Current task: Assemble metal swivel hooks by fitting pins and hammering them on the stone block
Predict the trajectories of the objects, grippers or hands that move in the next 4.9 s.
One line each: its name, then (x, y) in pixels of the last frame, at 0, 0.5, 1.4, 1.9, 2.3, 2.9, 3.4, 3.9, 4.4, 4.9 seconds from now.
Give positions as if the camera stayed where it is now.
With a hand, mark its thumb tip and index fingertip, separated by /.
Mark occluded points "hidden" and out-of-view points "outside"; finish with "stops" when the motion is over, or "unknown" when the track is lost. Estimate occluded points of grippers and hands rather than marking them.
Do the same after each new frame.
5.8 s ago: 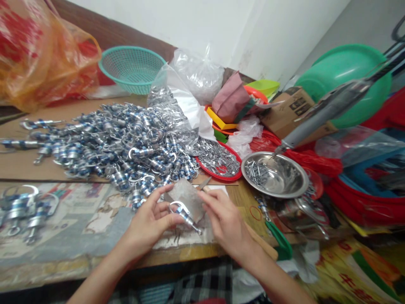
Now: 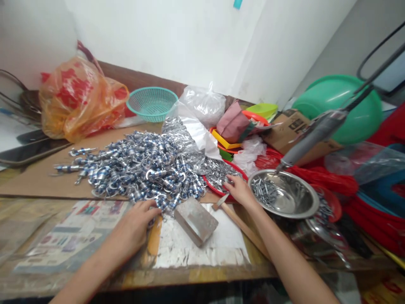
blue and silver swivel hook: hidden (147, 227) (184, 227) (188, 234) (186, 236) (194, 243) (194, 245) (195, 240) (195, 234) (194, 234)
left hand: (146, 217)/(162, 214) (140, 225)/(152, 218) (190, 233)/(191, 217) (192, 240)/(198, 229) (193, 240)/(198, 233) (188, 239)/(192, 235) (190, 239)/(191, 249) (195, 232)/(190, 217) (195, 224)/(185, 203) (194, 227)/(178, 205)
right hand: (225, 182)/(223, 175) (222, 178)/(222, 179) (194, 227)/(184, 226) (199, 236)/(190, 235) (198, 236)/(187, 238) (204, 262)/(189, 255) (207, 257)/(191, 254) (198, 248)/(192, 241) (230, 185)/(223, 178) (223, 184)/(219, 183)

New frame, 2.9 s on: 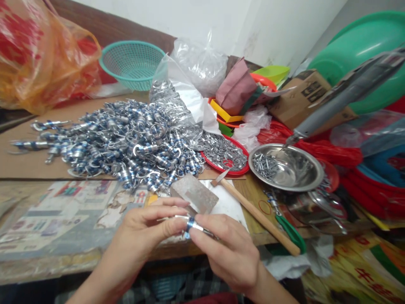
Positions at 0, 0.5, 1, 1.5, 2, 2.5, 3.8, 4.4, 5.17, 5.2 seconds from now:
blue and silver swivel hook: (192, 225) (191, 226) (192, 220) (192, 213) (191, 213) (191, 217) (195, 233) (192, 212) stops
left hand: (185, 220)/(189, 215) (187, 220)/(189, 231) (193, 212)/(187, 195) (192, 204)/(181, 181) (191, 206)/(172, 184) (189, 208)/(173, 185) (194, 220)/(197, 215) (192, 206)/(173, 186) (189, 206)/(175, 189) (189, 207)/(175, 189)
right hand: (204, 244)/(186, 239) (207, 238)/(189, 236) (196, 228)/(189, 221) (229, 162)/(221, 154) (222, 160)/(218, 159) (198, 190)/(192, 187) (197, 224)/(212, 213) (193, 181)/(190, 176) (197, 199)/(186, 204) (197, 201)/(186, 204)

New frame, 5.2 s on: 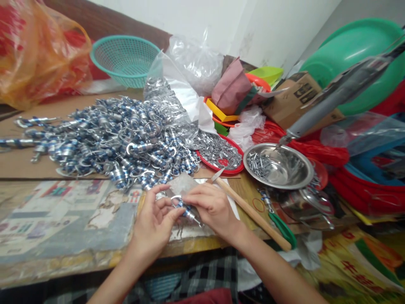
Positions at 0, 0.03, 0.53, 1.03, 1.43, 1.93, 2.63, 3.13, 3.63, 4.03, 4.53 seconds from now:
wooden-handled hammer: (248, 209) (248, 209) (248, 209) (248, 209) (249, 209) (241, 207) (240, 209) (242, 212) stops
blue and silver swivel hook: (187, 212) (187, 212) (183, 208) (182, 207) (188, 211) (187, 211) (188, 213) (189, 214) (191, 214) (192, 218) (186, 225)
left hand: (184, 205)/(170, 188) (184, 205)/(170, 188) (184, 206)/(170, 189) (184, 205)/(170, 187) (184, 206)/(170, 188) (184, 205)/(169, 187) (184, 206)/(184, 209) (183, 212)/(185, 214) (187, 218)/(188, 200) (184, 219)/(188, 220) (178, 225)/(181, 228)
right hand: (192, 198)/(181, 203) (192, 199)/(181, 203) (198, 213)/(182, 206) (201, 217)/(182, 205) (227, 197)/(223, 183) (231, 215)/(222, 190) (223, 182)/(217, 181) (214, 156)/(214, 152) (199, 202)/(193, 201) (201, 183)/(198, 181) (196, 188)/(197, 187)

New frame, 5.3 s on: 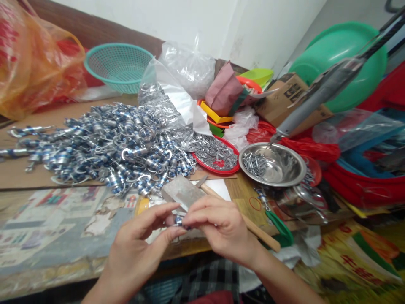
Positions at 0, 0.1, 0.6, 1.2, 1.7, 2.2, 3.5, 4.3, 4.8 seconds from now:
blue and silver swivel hook: (179, 220) (179, 224) (188, 224) (184, 219) (183, 214) (184, 215) stops
left hand: (179, 226)/(180, 210) (180, 227)/(185, 220) (182, 221)/(185, 227) (179, 215)/(167, 190) (182, 206)/(168, 185) (183, 208)/(170, 183) (183, 208)/(172, 186) (183, 208)/(170, 185) (180, 212)/(180, 213)
right hand: (196, 216)/(179, 228) (195, 220)/(180, 229) (202, 236)/(185, 237) (207, 181)/(201, 180) (213, 159)/(211, 155) (182, 203)/(179, 208) (208, 207)/(196, 201) (228, 229)/(209, 207) (218, 185)/(212, 181)

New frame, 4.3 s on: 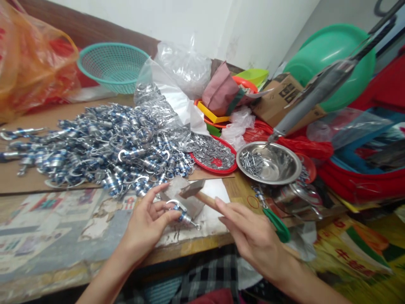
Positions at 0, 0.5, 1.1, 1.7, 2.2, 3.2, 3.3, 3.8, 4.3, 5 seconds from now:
blue and silver swivel hook: (182, 215) (184, 217) (189, 216) (191, 223) (190, 221) (178, 214) (180, 212) stops
left hand: (182, 208)/(169, 185) (179, 212)/(180, 213) (184, 217)/(188, 215) (188, 225)/(194, 216) (185, 223)/(191, 226) (182, 211)/(171, 189) (183, 209)/(170, 187) stops
right hand: (228, 227)/(208, 207) (216, 185)/(210, 181) (214, 156)/(211, 157) (196, 218)/(190, 220) (205, 237)/(192, 233) (209, 154)/(209, 152) (212, 154)/(210, 154) (174, 205)/(170, 205) (214, 201)/(213, 195) (221, 217)/(200, 198)

